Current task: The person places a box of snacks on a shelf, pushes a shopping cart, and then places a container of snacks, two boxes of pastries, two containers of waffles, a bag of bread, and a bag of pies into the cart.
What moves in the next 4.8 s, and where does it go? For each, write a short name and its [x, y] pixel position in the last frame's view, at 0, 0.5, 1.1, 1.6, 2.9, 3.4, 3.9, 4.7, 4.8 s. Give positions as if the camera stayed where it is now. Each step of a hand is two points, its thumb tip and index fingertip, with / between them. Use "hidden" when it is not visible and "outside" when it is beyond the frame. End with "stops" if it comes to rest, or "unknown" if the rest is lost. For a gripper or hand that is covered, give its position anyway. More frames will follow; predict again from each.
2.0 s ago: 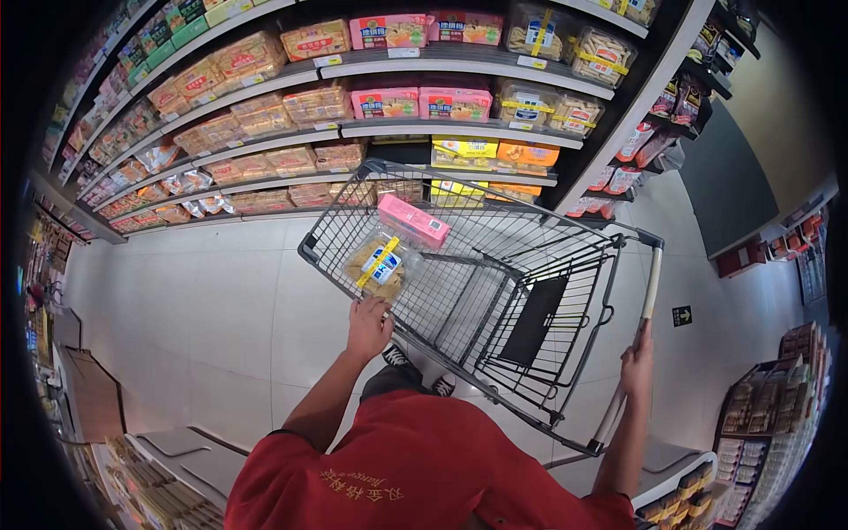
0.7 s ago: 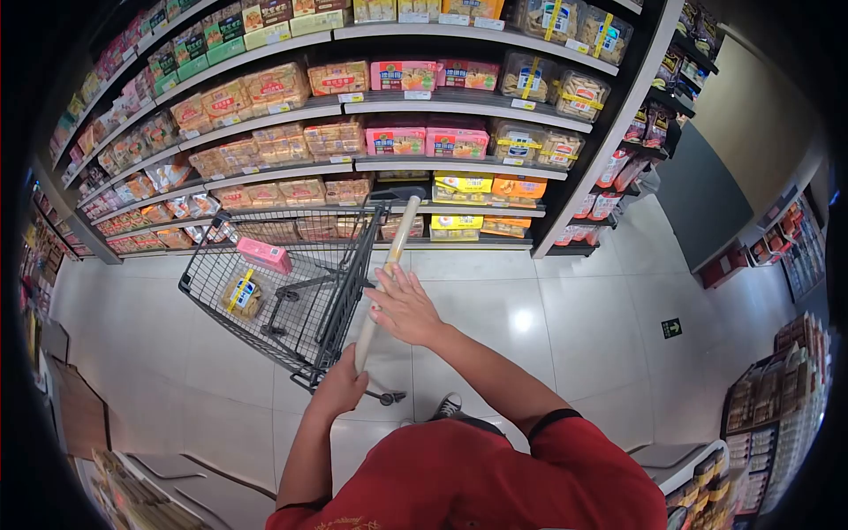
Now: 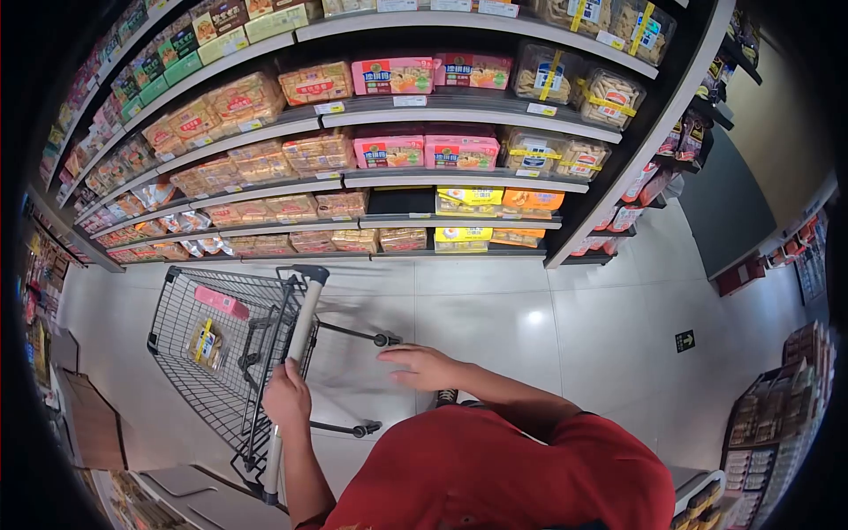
metal wire shopping cart: [241, 351] [245, 325] [232, 264] [236, 253] [285, 241] stops
pink sesame sachima pack: [394, 77] [394, 77] [394, 77] [388, 75] [403, 83] [436, 148] [422, 158] [409, 163] [410, 164]
left hand: [289, 360]/[290, 374] [264, 356]/[268, 370] [297, 248]/[292, 256] [307, 259]/[304, 274] [352, 158]/[321, 146] [378, 147]/[385, 154] [378, 157]/[382, 161] unknown
right hand: [395, 379]/[381, 360] [418, 313]/[407, 306] [404, 156]/[402, 150] [415, 71]/[418, 54] [443, 87]/[441, 62] [492, 109]/[475, 110] [466, 142]/[457, 140] [446, 149]/[437, 144] [446, 150]/[437, 145]

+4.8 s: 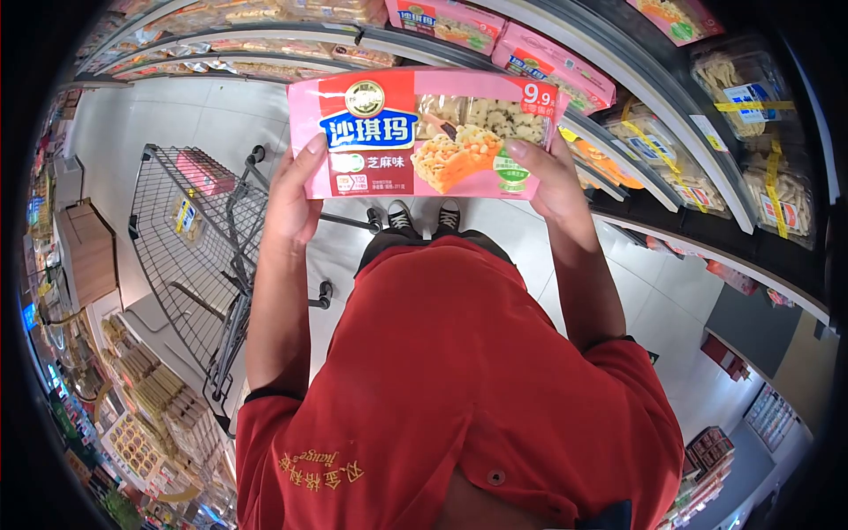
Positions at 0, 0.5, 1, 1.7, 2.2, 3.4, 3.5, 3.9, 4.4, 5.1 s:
metal wire shopping cart: [203, 245] [203, 245] [200, 252] [205, 312] [225, 301] stops
pink sesame sachima pack: [424, 136] [417, 135] [382, 129] [292, 215] [224, 315] [283, 304] [279, 303] [271, 313] stops
right hand: [511, 146]/[506, 103] [497, 141]/[493, 96] [465, 125]/[460, 92] [337, 168]/[323, 138] [233, 260]/[221, 216] [333, 198]/[345, 191] [331, 194]/[340, 186] outside outside unknown

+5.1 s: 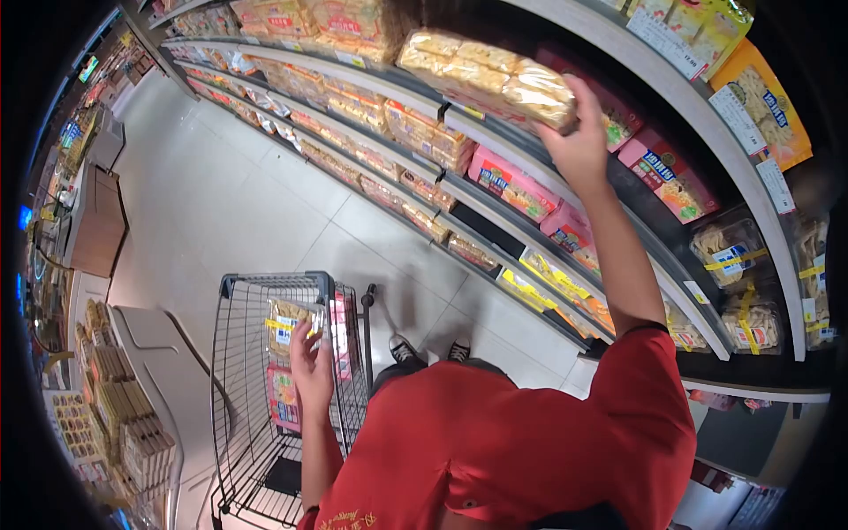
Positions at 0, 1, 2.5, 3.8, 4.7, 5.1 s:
metal wire shopping cart: [285, 395] [285, 395] [285, 395] [285, 395] [236, 370] [231, 363]
orange-edged Huiyou breakfast pastry pack: [486, 81] [462, 292] [401, 323] [283, 409] [185, 352] [185, 352]
left hand: [325, 343]/[309, 322] [389, 295]/[396, 273] [306, 355]/[316, 337] [285, 429]/[288, 435] [226, 520]/outside [225, 514]/[227, 518]
right hand: [536, 119]/[565, 77] [543, 281]/[529, 254] [433, 289]/[415, 277] [329, 353]/[341, 353] [284, 317]/[293, 330] [281, 294]/[290, 298]

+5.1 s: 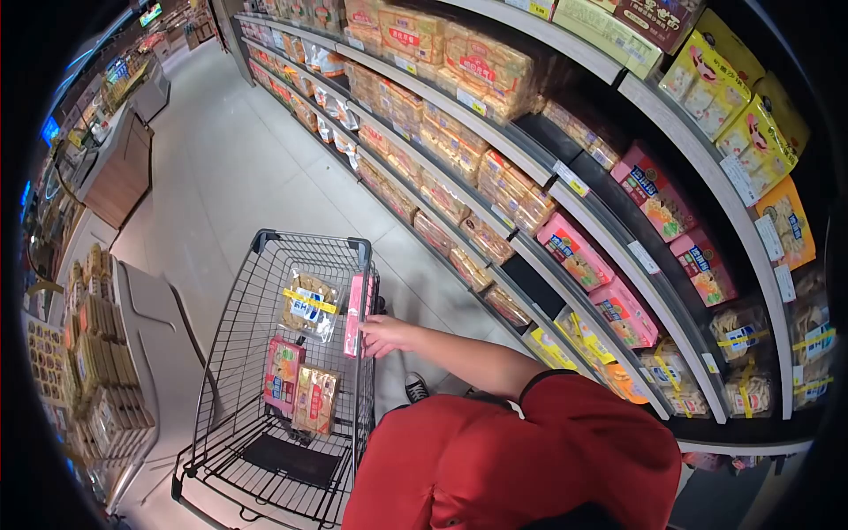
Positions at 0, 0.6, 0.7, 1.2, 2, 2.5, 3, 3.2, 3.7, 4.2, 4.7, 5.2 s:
metal wire shopping cart: [292, 382] [280, 342] [275, 332] [268, 282] [267, 246] [288, 180] stops
clear red-label Mingri Yuanqi pastry pack: [486, 62] [486, 62] [486, 62] [482, 65] [478, 62] [445, 112] [381, 194] [374, 201] [366, 202] [364, 201] [365, 201] [265, 192]
left hand: [232, 525]/[233, 528] [216, 471]/[219, 470] [210, 458]/[216, 459] [194, 408]/[198, 411] [186, 364]/[191, 369] [237, 227]/[229, 218] [333, 178]/[341, 184] [325, 183]/[337, 190] [324, 195]/[326, 195] [328, 197]/[325, 190] [329, 196]/[328, 191] [230, 202]/[232, 200]
right hand: [361, 321]/[360, 325] [482, 225]/[478, 213] [494, 186]/[494, 173] [508, 80]/[538, 73] [491, 78]/[517, 67] [497, 125]/[513, 108] [439, 169]/[425, 172] [430, 173]/[415, 176] [413, 177]/[405, 175] [414, 179]/[406, 173] [414, 179]/[407, 174] [405, 172]/[398, 177]

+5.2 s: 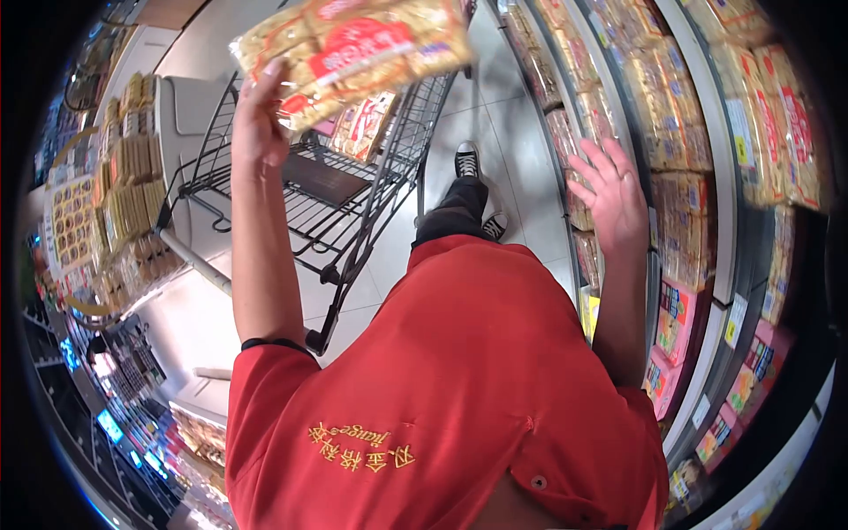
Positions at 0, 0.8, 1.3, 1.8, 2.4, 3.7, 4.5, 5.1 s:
metal wire shopping cart: [331, 152] [331, 152] [331, 152] [331, 152] [387, 97] [341, 86] [336, 95] [326, 76]
clear red-label Mingri Yuanqi pastry pack: [355, 53] [387, 121] [400, 131] [387, 115] stops
left hand: [276, 67]/[285, 53] [370, 140]/[380, 141] [364, 164]/[365, 153] [265, 145]/[270, 126] [272, 194]/[267, 175] [282, 152]/[284, 151] [300, 254]/[301, 235] [295, 256]/[297, 245]
right hand: [633, 174]/[604, 139] [614, 178]/[591, 169] [604, 181]/[583, 171] [612, 218]/[589, 197] [610, 276]/[589, 250] [515, 361]/[507, 333] [497, 370]/[489, 341] [501, 328]/[493, 303]

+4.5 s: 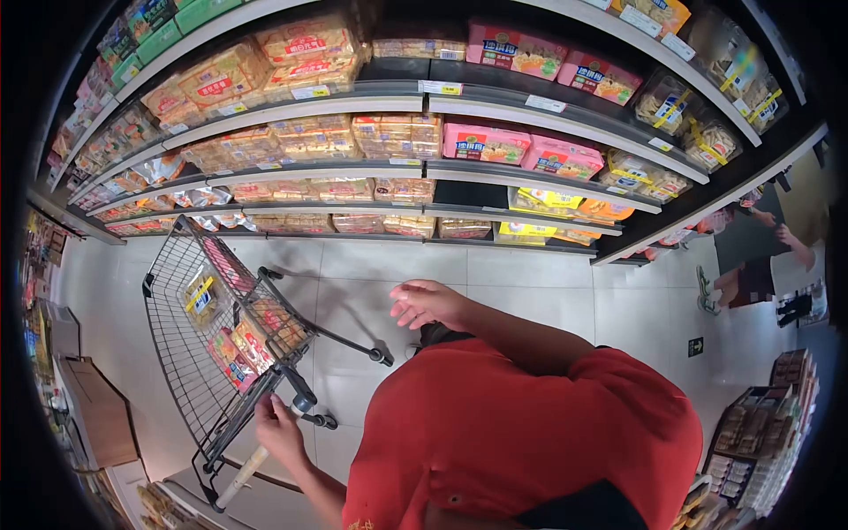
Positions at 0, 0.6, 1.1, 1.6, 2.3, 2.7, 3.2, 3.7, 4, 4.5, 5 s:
metal wire shopping cart: [228, 342] [219, 341] [208, 342] [197, 330] [195, 331] [195, 334] stops
orange-edged Huiyou breakfast pastry pack: [223, 78] [223, 78] [223, 78] [217, 80] [221, 82] [212, 81] [218, 136] [234, 257] [229, 269] [234, 326] [198, 399]
left hand: [270, 395]/[267, 393] [266, 396]/[266, 395] [248, 380]/[250, 383] [228, 359]/[231, 364] [212, 342]/[218, 342] [212, 341]/[218, 342] [187, 304]/[181, 301] [181, 296]/[186, 292] [178, 326]/[183, 319] [178, 385]/[183, 379] [175, 472]/[177, 461]
right hand: [400, 292]/[391, 298] [358, 278]/[351, 284] [277, 153]/[279, 146] [232, 69]/[226, 45] [229, 71]/[234, 50] [221, 74]/[217, 51] [223, 96]/[225, 76] [217, 190]/[217, 186] [245, 202]/[242, 215] [237, 269]/[233, 274] [190, 345]/[198, 342]

